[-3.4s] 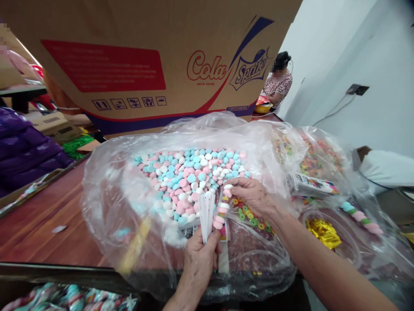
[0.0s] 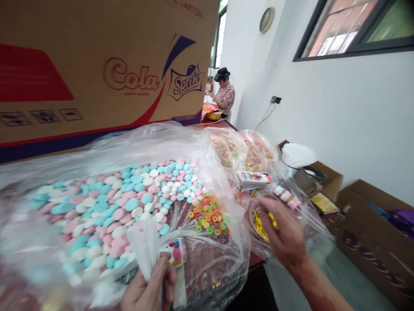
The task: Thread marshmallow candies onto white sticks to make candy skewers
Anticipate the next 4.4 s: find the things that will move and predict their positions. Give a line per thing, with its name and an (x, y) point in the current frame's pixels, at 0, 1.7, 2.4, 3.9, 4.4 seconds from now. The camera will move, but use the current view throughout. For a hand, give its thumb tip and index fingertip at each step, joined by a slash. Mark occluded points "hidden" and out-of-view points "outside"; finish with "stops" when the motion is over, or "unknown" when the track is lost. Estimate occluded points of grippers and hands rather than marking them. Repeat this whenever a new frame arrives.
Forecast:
bundle of white sticks: (146, 249) (144, 262) (155, 294) (136, 256) (159, 252)
left hand: (170, 253)/(174, 279) (166, 259)/(172, 279) (165, 298)/outside (160, 259)/(167, 274) (175, 262)/(182, 286)
right hand: (263, 214)/(255, 199) (214, 253)/(204, 249) (113, 263)/(100, 268) (184, 238)/(183, 241) (187, 238)/(183, 240)

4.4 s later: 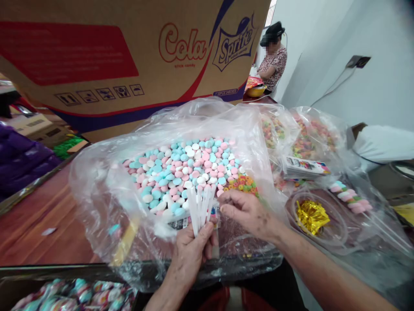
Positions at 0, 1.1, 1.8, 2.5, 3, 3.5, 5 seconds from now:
bundle of white sticks: (199, 210) (188, 207) (188, 208) (191, 208) (202, 211) (202, 210) (199, 213)
white skewer stick: (210, 206) (204, 209) (205, 206) (208, 204) (217, 206) (217, 206) (209, 215)
pink marshmallow: hidden hidden hidden hidden (226, 186) (225, 187) (210, 211)
left hand: (212, 221)/(216, 241) (202, 217)/(204, 238) (201, 217)/(203, 236) (205, 217)/(206, 236) (212, 221)/(211, 239) (213, 221)/(212, 229) (208, 222)/(208, 231)
right hand: (223, 205)/(219, 206) (225, 193)/(218, 193) (223, 193)/(219, 199) (222, 195)/(219, 197) (225, 185)/(230, 184) (224, 188)/(227, 184) (213, 211)/(205, 209)

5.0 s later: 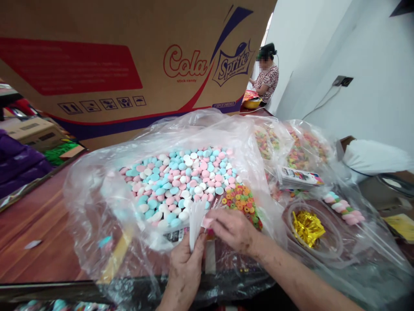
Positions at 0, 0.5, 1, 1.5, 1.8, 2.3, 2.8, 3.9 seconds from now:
bundle of white sticks: (196, 224) (200, 224) (203, 225) (207, 225) (209, 226) (192, 223) (180, 224) (181, 223)
white skewer stick: (206, 226) (210, 224) (214, 222) (217, 221) (218, 221) (209, 219) (198, 218) (199, 216)
pink marshmallow: (208, 222) (210, 224) (213, 226) (215, 228) (216, 228) (206, 227) (197, 226) (198, 224)
orange gummy ring: hidden hidden hidden (225, 202) (226, 207) (209, 217) (199, 216) (200, 214)
right hand: (211, 222)/(203, 220) (243, 202)/(238, 202) (240, 206)/(233, 206) (230, 207)/(225, 203) (231, 208)/(223, 205) (227, 204)/(219, 197) (220, 196)/(215, 197) (220, 202)/(219, 204)

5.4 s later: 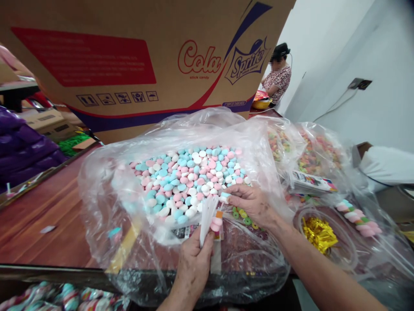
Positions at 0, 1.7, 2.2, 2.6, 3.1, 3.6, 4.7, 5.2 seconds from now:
bundle of white sticks: (207, 219) (196, 219) (196, 219) (198, 220) (206, 221) (208, 222) (186, 222) (187, 221)
white skewer stick: (219, 216) (211, 218) (211, 218) (213, 219) (219, 219) (219, 219) (205, 216) (205, 217)
pink marshmallow: (216, 225) (209, 226) (209, 225) (210, 226) (216, 228) (217, 227) (204, 226) (203, 227)
orange gummy ring: (219, 215) (211, 218) (212, 217) (213, 218) (219, 220) (220, 219) (205, 217) (205, 218)
blue and white marshmallow: (225, 198) (213, 209) (213, 209) (215, 210) (221, 213) (222, 213) (207, 209) (206, 209)
green gummy ring: hidden hidden hidden hidden (229, 200) (227, 204) (207, 201) (207, 201)
left hand: (215, 230)/(216, 236) (208, 230)/(207, 247) (210, 231)/(207, 247) (210, 230)/(209, 243) (214, 231)/(216, 236) (214, 232)/(218, 236) (204, 229)/(205, 249) (206, 229)/(205, 248)
right hand: (227, 200)/(224, 193) (238, 206)/(236, 211) (231, 201)/(229, 205) unknown

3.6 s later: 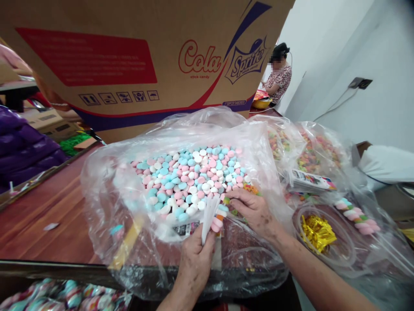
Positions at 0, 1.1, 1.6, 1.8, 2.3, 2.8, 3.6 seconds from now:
bundle of white sticks: (208, 219) (187, 219) (187, 218) (188, 218) (189, 219) (190, 219) (203, 218)
white skewer stick: (219, 217) (206, 214) (205, 214) (206, 214) (207, 215) (208, 215) (216, 215)
pink marshmallow: (217, 225) (204, 223) (204, 224) (204, 223) (205, 223) (206, 223) (213, 224)
orange gummy ring: (220, 217) (206, 215) (206, 215) (206, 215) (207, 215) (208, 215) (216, 217)
blue and white marshmallow: (222, 211) (207, 207) (206, 207) (208, 207) (208, 207) (209, 207) (218, 210)
green gummy ring: (226, 201) (208, 199) (207, 199) (208, 199) (209, 198) (210, 199) (221, 201)
left hand: (215, 229)/(218, 233) (204, 226)/(206, 245) (206, 226)/(206, 244) (205, 226)/(205, 244) (205, 227)/(205, 243) (206, 227)/(206, 244) (211, 227)/(211, 241)
right hand: (232, 201)/(224, 198) (224, 198)/(221, 196) (217, 195)/(215, 195) (229, 202)/(220, 202) (233, 188)/(226, 187) (227, 197)/(222, 198) (225, 191)/(228, 187)

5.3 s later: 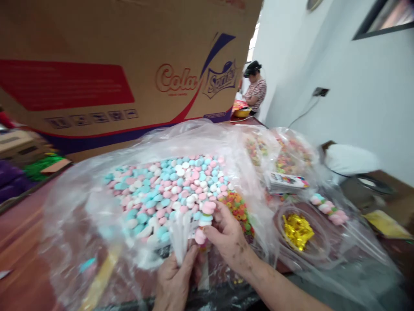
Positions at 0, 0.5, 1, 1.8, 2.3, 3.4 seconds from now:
bundle of white sticks: (180, 238) (175, 234) (170, 231) (171, 235) stops
white skewer stick: (204, 225) (328, 198) (321, 204) (309, 219) stops
pink marshmallow: (201, 236) hidden hidden (316, 226) stops
orange gummy ring: (203, 227) hidden hidden (311, 220) stops
blue and white marshmallow: (206, 220) hidden hidden (306, 214) stops
pink marshmallow: (209, 207) (318, 192) (311, 198) (297, 207) stops
right hand: (199, 228)/(201, 208) (330, 200)/(321, 193) (323, 205)/(321, 205) (209, 210)/(204, 210) (209, 208)/(203, 209) (198, 218)/(191, 218)

